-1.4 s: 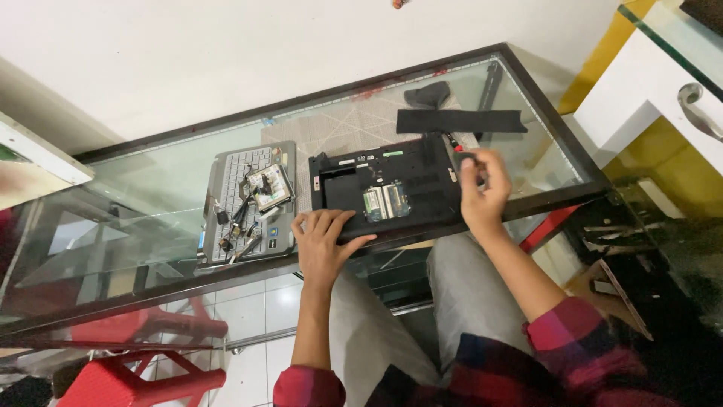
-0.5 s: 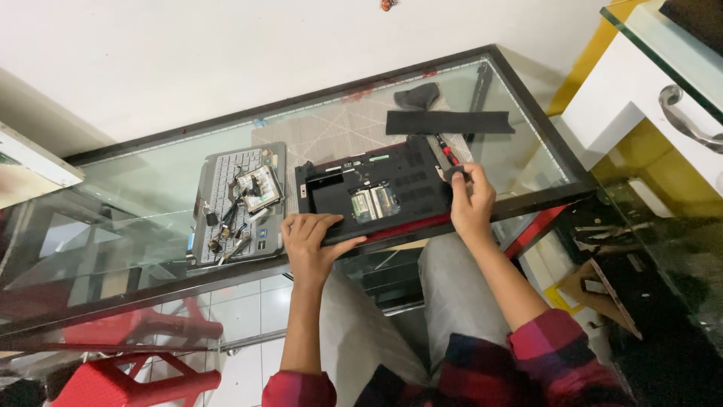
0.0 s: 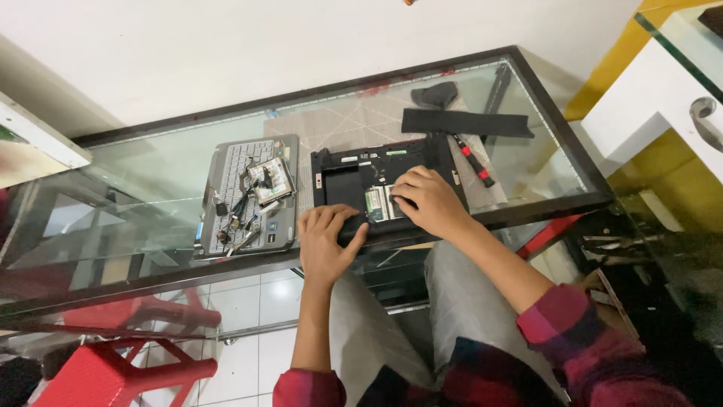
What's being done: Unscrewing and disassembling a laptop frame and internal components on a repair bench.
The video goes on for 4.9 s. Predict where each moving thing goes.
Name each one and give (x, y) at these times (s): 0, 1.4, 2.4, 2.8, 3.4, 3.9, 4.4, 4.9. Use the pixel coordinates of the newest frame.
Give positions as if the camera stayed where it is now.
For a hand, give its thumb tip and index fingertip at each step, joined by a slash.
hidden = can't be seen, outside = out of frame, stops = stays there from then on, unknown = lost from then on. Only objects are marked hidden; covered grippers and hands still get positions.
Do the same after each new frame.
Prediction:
small black cleaning pad: (404, 201) (399, 194) (375, 197) (392, 202) (397, 201) stops
left hand: (368, 225)/(359, 213) (369, 224)/(355, 216) (368, 226)/(355, 217) (368, 225)/(355, 217) (368, 222)/(355, 216) (368, 223)/(356, 216) (352, 189)/(350, 184) (348, 191)/(352, 193)
right hand: (399, 198)/(395, 196) (392, 192)/(390, 188) (373, 196)/(372, 193) (388, 202)/(386, 198) (391, 202)/(390, 199) (398, 197)/(397, 193) stops

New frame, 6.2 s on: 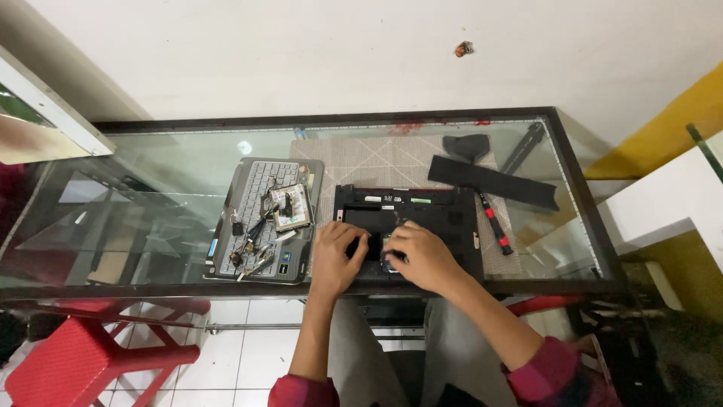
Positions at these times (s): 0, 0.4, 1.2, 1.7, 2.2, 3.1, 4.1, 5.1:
small black cleaning pad: (394, 256) (411, 259) (414, 266) (402, 254) (393, 252) (408, 248) hidden (395, 244)
right hand: (392, 256)/(388, 254) (404, 258)/(399, 254) (410, 264)/(407, 260) (398, 252)/(395, 249) (388, 250)/(387, 250) (403, 246)/(400, 244) (411, 249)/(413, 249) (393, 243)/(393, 242)

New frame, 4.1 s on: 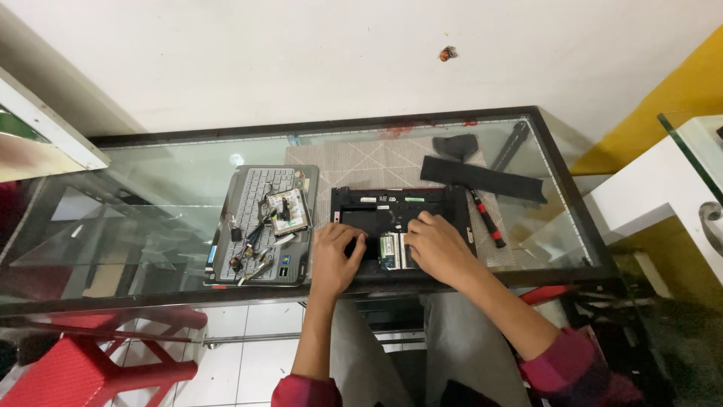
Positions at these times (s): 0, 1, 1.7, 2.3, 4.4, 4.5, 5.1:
left hand: (362, 235)/(366, 239) (361, 234)/(365, 239) (345, 232)/(356, 229) (388, 280)/(377, 258) unknown
right hand: (408, 245)/(409, 246) (390, 240)/(390, 240) (382, 250)/(383, 246) (386, 253)/(385, 251) (384, 245)/(381, 242) stops

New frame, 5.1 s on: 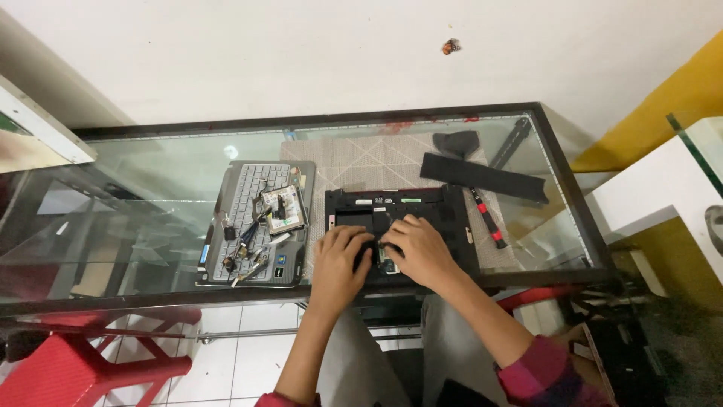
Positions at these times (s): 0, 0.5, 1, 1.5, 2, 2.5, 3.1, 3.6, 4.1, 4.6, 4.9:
small black cleaning pad: (392, 249) (402, 246) (388, 256) (399, 257) (409, 246) (454, 217) (460, 184) (471, 226) (468, 193) (471, 225) (430, 196)
left hand: (370, 251)/(372, 240) (387, 273)/(375, 246) (387, 274)/(374, 248) (391, 290)/(374, 252) (393, 290)/(375, 253) (392, 294)/(380, 257) (392, 292)/(381, 258) (390, 292)/(381, 259) (390, 293)/(383, 261) (358, 245)/(350, 223) (343, 245)/(340, 216)
right hand: (386, 249)/(385, 247) (395, 247)/(393, 245) (387, 254)/(385, 251) (396, 259)/(393, 255) (405, 248)/(402, 245) (443, 217)/(442, 212) (454, 183)/(454, 178) (462, 223)/(465, 216) (461, 192)/(464, 186) (464, 225)/(466, 217) (428, 197)/(428, 194)

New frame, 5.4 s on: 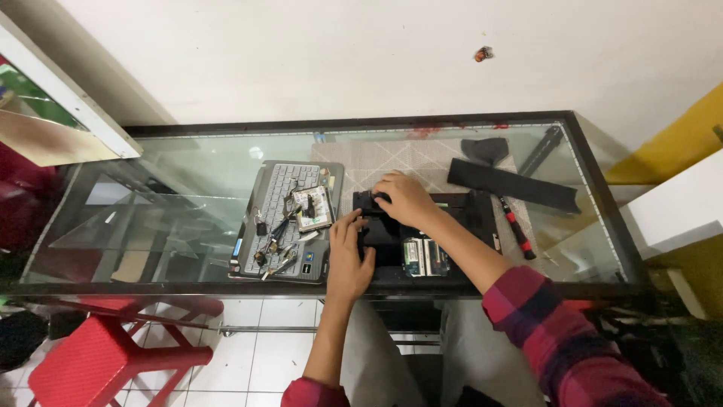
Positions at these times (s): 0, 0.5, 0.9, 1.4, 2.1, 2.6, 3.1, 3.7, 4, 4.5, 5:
red and black laptop: (427, 239) (425, 239) (427, 241) (436, 235) (427, 226) (424, 192) (425, 189) (422, 189) (418, 189) (404, 140) (391, 178)
small black cleaning pad: (381, 199) (434, 198) (531, 276) (466, 305) (440, 282) (436, 283) (440, 283) (466, 112) (455, 101) (535, 118) (466, 252)
left hand: (366, 249)/(369, 225) (367, 246)/(369, 226) (398, 298)/(381, 267) (400, 275)/(384, 249) (387, 204)/(375, 190) (388, 101)/(363, 105) (374, 113)/(335, 96) (368, 269)/(339, 259) (368, 265)/(340, 261) (310, 220)/(279, 198) (314, 166)/(320, 108)
right hand: (378, 198)/(378, 197) (427, 201)/(429, 198) (527, 276)/(530, 272) (463, 302)/(460, 295) (434, 281)/(432, 268) (430, 281)/(427, 263) (436, 280)/(429, 263) (458, 111)/(457, 100) (440, 105)/(449, 96) (515, 106)/(514, 114) (449, 241)/(444, 247)

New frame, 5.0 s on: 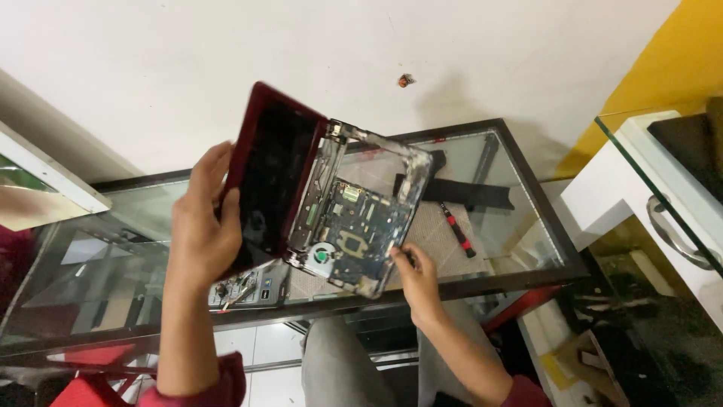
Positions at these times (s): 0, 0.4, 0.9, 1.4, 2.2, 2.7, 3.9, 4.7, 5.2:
red and black laptop: (316, 198) (350, 208) (364, 209) (357, 210) stops
small black cleaning pad: (407, 257) (392, 277) (374, 301) (444, 183) (417, 215) (398, 236) (403, 230) (404, 223) (404, 223)
left hand: (233, 195)/(228, 147) (318, 139)/(357, 115) (335, 148)/(368, 129) (339, 145)/(365, 130) (343, 147)/(366, 130) (334, 236)/(343, 224) (365, 275)/(352, 254) (334, 260)/(337, 259) (330, 261)/(335, 259)
right hand: (390, 249)/(388, 255) (351, 284)/(351, 298) (360, 287)/(346, 296) (435, 187)/(432, 176) (450, 172)/(461, 163) (393, 240)/(387, 215) (401, 235)/(396, 221) (424, 242)/(425, 226) (463, 229)/(470, 216)

